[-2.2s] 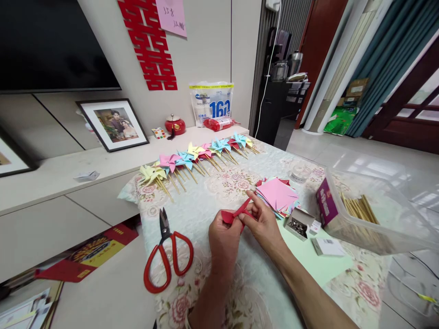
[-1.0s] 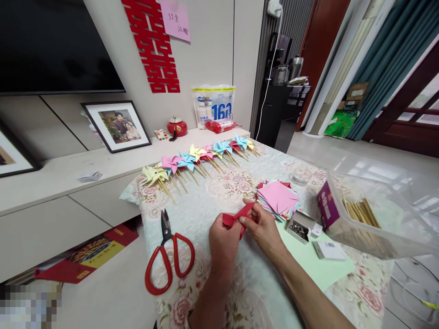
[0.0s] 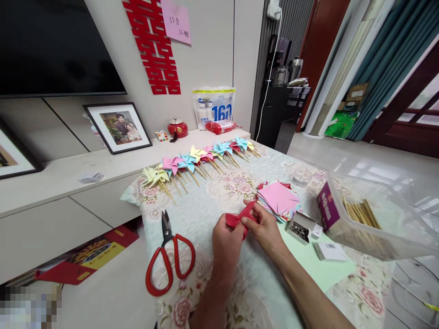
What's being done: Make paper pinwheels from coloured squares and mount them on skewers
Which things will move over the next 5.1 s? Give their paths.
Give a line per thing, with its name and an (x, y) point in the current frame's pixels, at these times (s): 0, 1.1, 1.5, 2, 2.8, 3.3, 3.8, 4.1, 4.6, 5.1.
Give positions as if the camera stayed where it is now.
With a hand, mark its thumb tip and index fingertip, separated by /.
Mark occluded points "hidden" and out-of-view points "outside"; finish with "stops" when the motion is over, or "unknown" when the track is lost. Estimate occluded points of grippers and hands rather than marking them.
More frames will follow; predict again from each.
red paper pinwheel: (240, 218) (243, 218) (243, 218) (240, 215) (238, 214) (236, 216) (234, 211) (230, 208) (240, 215) (253, 216)
wooden skewer: hidden hidden hidden hidden hidden hidden hidden (244, 230) (242, 226) (239, 221)
left hand: (244, 220)/(241, 218) (253, 219)/(248, 212) (252, 217)/(250, 213) (244, 215)/(240, 214) (245, 215)/(238, 214) (243, 215)/(238, 213) (241, 213)/(236, 209) (237, 210)/(232, 206) (246, 218)/(243, 216) unknown
right hand: (242, 218)/(242, 203) (247, 220)/(249, 216) (247, 220)/(249, 215) (264, 201)/(261, 194) (355, 212)/(362, 220) unknown

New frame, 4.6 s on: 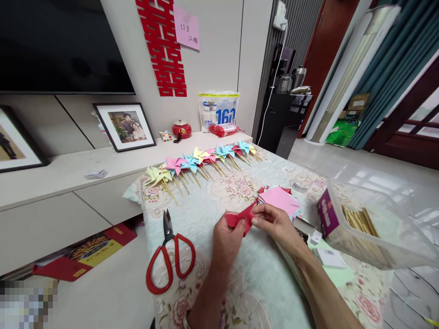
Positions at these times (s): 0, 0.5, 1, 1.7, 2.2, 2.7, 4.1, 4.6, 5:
red paper pinwheel: (241, 218) (254, 218) (244, 255) (247, 256) (250, 238) (257, 232) (264, 231) stops
wooden skewer: (243, 228) (241, 223) (239, 217) (231, 226) (240, 219) (245, 215) (252, 222) stops
right hand: (251, 219)/(251, 214) (255, 221)/(255, 217) (248, 256)/(249, 254) (252, 260)/(251, 252) (254, 237)/(256, 238) (256, 226)/(254, 229) (260, 222)/(257, 228) stops

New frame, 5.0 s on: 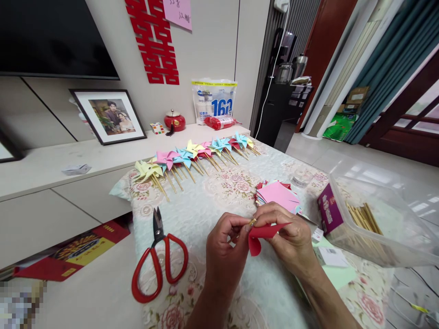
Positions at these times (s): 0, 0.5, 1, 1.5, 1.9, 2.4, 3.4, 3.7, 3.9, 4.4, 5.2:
red paper pinwheel: (263, 233) (260, 233) (258, 232) (263, 230) (264, 229) (264, 229) (244, 214) (245, 214) (245, 214) (241, 212) (257, 211)
wooden skewer: (250, 223) (248, 224) (229, 240) (229, 238) (228, 239) (227, 242) (240, 241) (242, 237) (242, 237) (234, 242) (222, 250)
left hand: (251, 223)/(252, 226) (245, 227)/(251, 226) (243, 229)/(250, 227) (244, 231)/(251, 229) (243, 233)/(253, 230) (244, 234)/(255, 230) (248, 234)/(244, 227) (250, 235)/(245, 227) (250, 235)/(246, 225) (242, 231)/(242, 218) (237, 231)/(251, 216)
right hand: (259, 224)/(255, 230) (258, 223)/(254, 227) (256, 222)/(253, 226) (257, 222)/(253, 222) (257, 222)/(254, 222) (259, 223)/(254, 224) (262, 213)/(251, 202) (262, 214)/(249, 208) (262, 214)/(250, 202) (263, 212)/(255, 202) (255, 213)/(261, 219)

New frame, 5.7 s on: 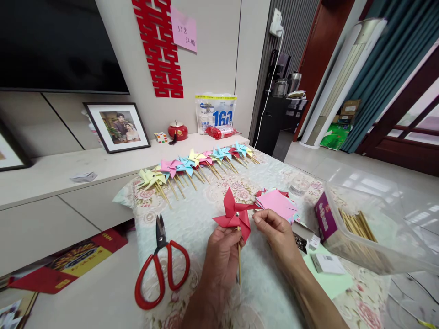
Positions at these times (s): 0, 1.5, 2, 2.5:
red paper pinwheel: (236, 215) (241, 218) (212, 208) (213, 201)
wooden skewer: (239, 257) hidden (225, 239) (226, 226)
left hand: (246, 230)/(238, 223) (252, 238)/(247, 220) (226, 223)/(218, 222) (224, 216)/(218, 213)
right hand: (254, 217)/(255, 221) (239, 229)/(243, 229) (231, 251)/(234, 255) (235, 246)/(237, 248)

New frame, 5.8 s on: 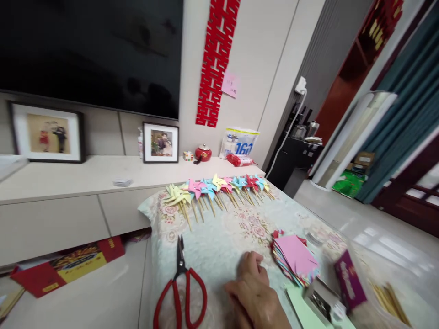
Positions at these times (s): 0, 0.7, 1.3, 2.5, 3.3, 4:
right hand: (233, 303)/(220, 296) (312, 270)/(304, 267) (311, 282)/(298, 278) (310, 279)/(297, 273) (306, 279)/(295, 267) (311, 278)/(300, 262)

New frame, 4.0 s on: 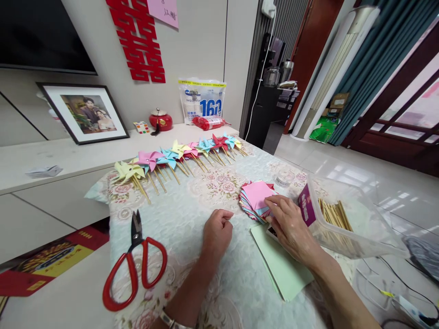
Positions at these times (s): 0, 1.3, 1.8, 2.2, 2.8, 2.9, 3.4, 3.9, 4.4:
pink paper square: (259, 194) (259, 194) (250, 198) (225, 235) (224, 242) (224, 241) (226, 237) (229, 235) (229, 235)
left hand: (226, 225)/(233, 217) (226, 225)/(233, 218) (228, 219)/(229, 215) (210, 209)/(210, 210) (220, 229)/(225, 226) (220, 234)/(227, 230) (216, 222)/(222, 230) (221, 246)/(224, 234) (224, 240)/(221, 238)
right hand: (270, 215)/(261, 205) (265, 219)/(257, 207) (262, 223)/(254, 209) (238, 275)/(229, 269) (237, 263)/(228, 254) (237, 260)/(228, 252) (241, 241)/(227, 224) (240, 239)/(233, 215) (239, 244)/(231, 221)

